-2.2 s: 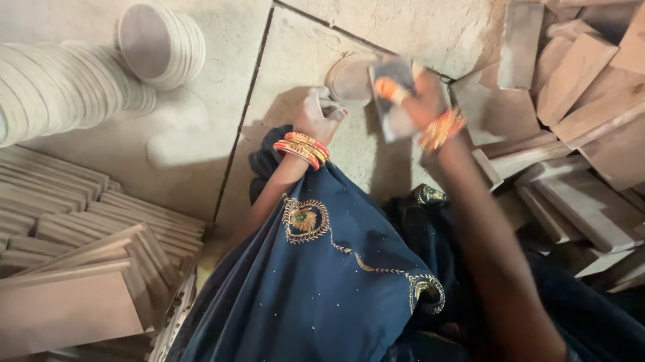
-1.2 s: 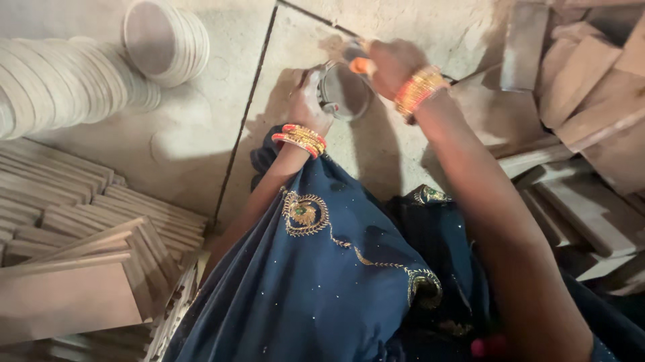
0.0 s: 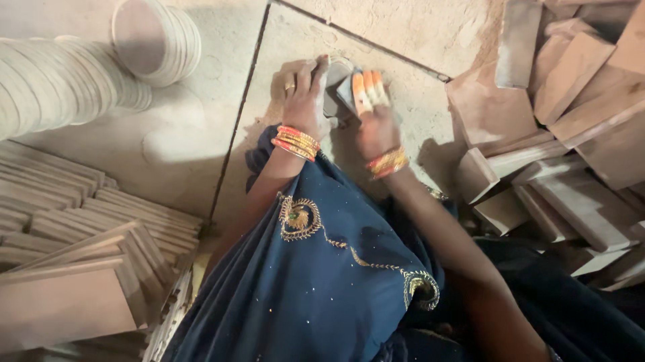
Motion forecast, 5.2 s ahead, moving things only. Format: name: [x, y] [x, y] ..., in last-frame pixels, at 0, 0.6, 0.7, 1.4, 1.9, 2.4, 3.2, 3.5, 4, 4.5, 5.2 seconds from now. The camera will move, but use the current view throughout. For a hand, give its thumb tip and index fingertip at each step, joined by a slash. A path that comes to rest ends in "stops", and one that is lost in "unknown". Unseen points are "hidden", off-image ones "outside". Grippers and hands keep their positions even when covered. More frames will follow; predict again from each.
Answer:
round stone coaster: [337, 86] [333, 81] [332, 88] [337, 89] [339, 90] [338, 87] [339, 92] [339, 89] [338, 87] [338, 89] [330, 109]
folded grey sandpaper: [351, 93] [347, 92] [344, 77] [377, 114] [352, 63] [348, 50] [345, 72] [354, 81] [367, 132] [377, 110] [377, 122]
left hand: [335, 121]/[322, 55] [328, 110]/[324, 55] [325, 114]/[323, 56] [341, 129]/[328, 57] [339, 126]/[324, 59] [338, 123]/[323, 57] [339, 120]/[327, 56] [338, 120]/[328, 55] [343, 126]/[326, 56] [343, 127]/[328, 57] [340, 138]/[318, 83]
right hand: [371, 121]/[368, 88] [356, 126]/[356, 88] [361, 110]/[353, 79] [360, 106]/[372, 96] [364, 73]/[365, 67] [365, 65]/[368, 55] [370, 89]/[364, 84] [376, 95]/[369, 88] [361, 133]/[366, 118] [363, 103]/[376, 95] [364, 120]/[379, 111]

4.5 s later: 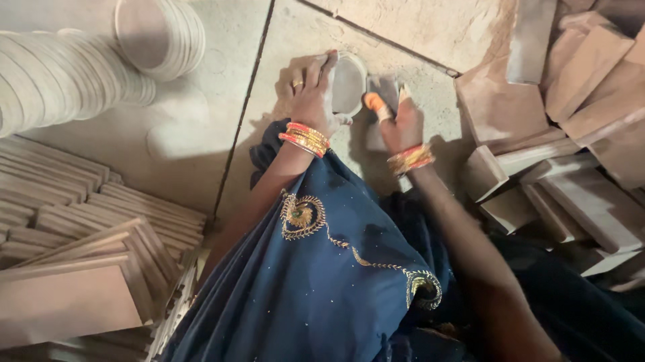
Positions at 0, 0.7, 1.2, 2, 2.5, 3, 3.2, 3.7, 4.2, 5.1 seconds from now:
round stone coaster: [344, 83] [335, 104] [332, 110] [338, 108] [365, 89] stops
folded grey sandpaper: [383, 106] [383, 118] [368, 105] [367, 106] [413, 116] [406, 111] [407, 110] [387, 70] [387, 123] [380, 100]
left hand: [349, 123]/[333, 51] [345, 134]/[323, 77] [333, 135]/[316, 88] [334, 130]/[318, 84] [358, 121]/[353, 60] [354, 121]/[349, 63] [355, 123]/[350, 65] [355, 121]/[351, 68] [357, 121]/[349, 63] [345, 116]/[347, 65]
right hand: [369, 98]/[383, 90] [370, 115]/[385, 107] [367, 112]/[381, 111] [382, 127]/[373, 120] [396, 106]/[416, 92] [405, 102]/[418, 84] [408, 106]/[419, 88] [407, 84]/[407, 79] [383, 131]/[392, 114] [396, 121]/[395, 117]

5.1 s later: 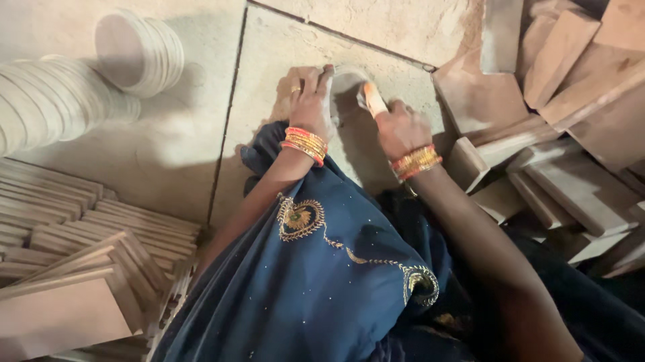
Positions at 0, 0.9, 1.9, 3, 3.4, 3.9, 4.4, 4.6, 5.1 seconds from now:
round stone coaster: [348, 92] [338, 86] [349, 93] [324, 81] [323, 76] [335, 80] [347, 84] [352, 85] hidden
folded grey sandpaper: [364, 98] [389, 110] [377, 102] [383, 74] [331, 94] [349, 96] [362, 99] [369, 66] [358, 96]
left hand: [332, 116]/[328, 66] [353, 93]/[335, 77] [357, 98]/[352, 61] [337, 89]/[322, 71] [339, 91]/[331, 65] [355, 91]/[347, 65] [347, 82]/[349, 65] [349, 101]/[354, 71] [354, 89]/[347, 72]
right hand: [381, 117]/[381, 113] [376, 97]/[382, 87] [367, 90]/[377, 91] [372, 75]/[386, 51] [333, 116]/[324, 81] [341, 116]/[328, 77] [352, 108]/[339, 69] [383, 95]/[382, 85] [361, 113]/[350, 87]

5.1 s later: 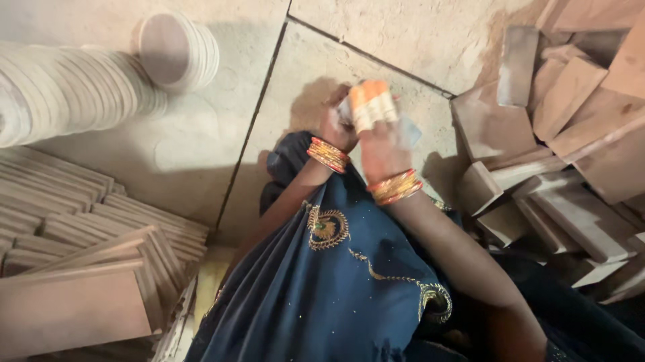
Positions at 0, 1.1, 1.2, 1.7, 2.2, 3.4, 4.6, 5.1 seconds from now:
round stone coaster: hidden hidden [334, 109] [331, 115] [335, 106] [347, 96] [351, 98] [346, 85]
folded grey sandpaper: [377, 117] [348, 123] [354, 96] [350, 99] [352, 91] [349, 115] [384, 74] [370, 115]
left hand: [371, 110]/[366, 94] [337, 111]/[339, 95] [337, 116]/[332, 100] [332, 119]/[339, 100] [343, 112]/[339, 97] [326, 78]/[356, 65] [353, 80]/[352, 62] [339, 63]/[343, 53]
right hand: [378, 133]/[370, 108] [346, 143]/[344, 126] [367, 124]/[365, 122] [363, 123]/[355, 106] [367, 117]/[365, 109] [352, 149]/[348, 118] [387, 94]/[390, 83] [365, 126]/[386, 110]

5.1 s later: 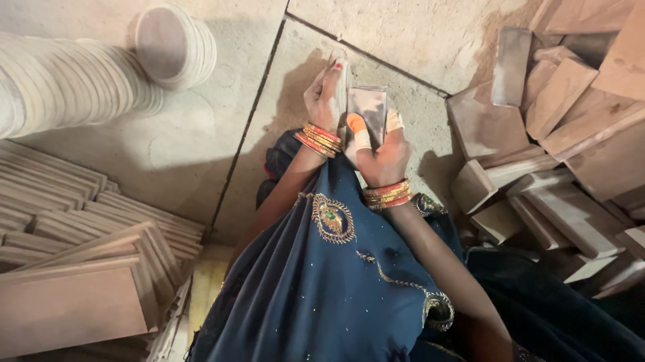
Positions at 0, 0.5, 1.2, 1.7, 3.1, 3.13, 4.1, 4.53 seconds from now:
round stone coaster: [342, 85] [345, 89] [350, 88] [332, 100] [358, 101] stops
folded grey sandpaper: [367, 115] [367, 116] [387, 93] [380, 115] [390, 123] [392, 121] [382, 130] [392, 99]
left hand: [335, 64]/[339, 54] [340, 65]/[342, 53] [351, 83]/[348, 64] [312, 79]/[315, 58] [355, 110]/[354, 118] [355, 110]/[353, 119] [356, 102]/[352, 112] [362, 97]/[351, 111]
right hand: [362, 126]/[382, 110] [362, 129]/[378, 129] [380, 85]/[398, 84] [382, 106]/[385, 102] [389, 127]/[407, 122] [389, 124]/[406, 120] [374, 139]/[395, 137] [386, 94]/[405, 92]

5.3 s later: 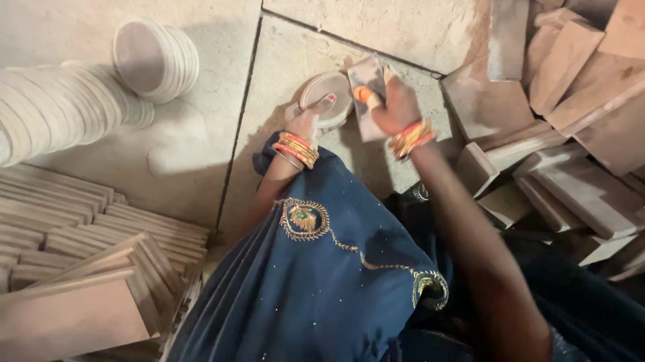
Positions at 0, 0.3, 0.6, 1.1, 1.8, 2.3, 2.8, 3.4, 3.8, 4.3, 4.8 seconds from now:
round stone coaster: [326, 100] [325, 99] [332, 117] [324, 105] [346, 115] [362, 107] [361, 108] [359, 96] [357, 89] [367, 82] [357, 96]
folded grey sandpaper: [369, 96] [352, 64] [372, 107] [366, 119] [356, 89] [389, 99] [398, 84] [370, 89] [364, 67] [372, 53] [354, 74]
left hand: [334, 98]/[331, 92] [333, 102]/[330, 97] [338, 99]/[332, 93] [319, 89]/[318, 95] [352, 114]/[340, 103] [372, 124]/[364, 107] [371, 121]/[365, 107] [357, 104]/[352, 81] [359, 100]/[355, 92] [361, 102]/[364, 75] [372, 98]/[362, 75]
right hand: [370, 96]/[376, 82] [355, 65]/[360, 45] [364, 105]/[373, 76] [363, 118]/[370, 105] [366, 95]/[381, 84] [408, 97]/[393, 87] [421, 87]/[403, 70] [366, 106]/[354, 74] [382, 104]/[370, 67] [396, 87]/[377, 41] [383, 117]/[366, 79]

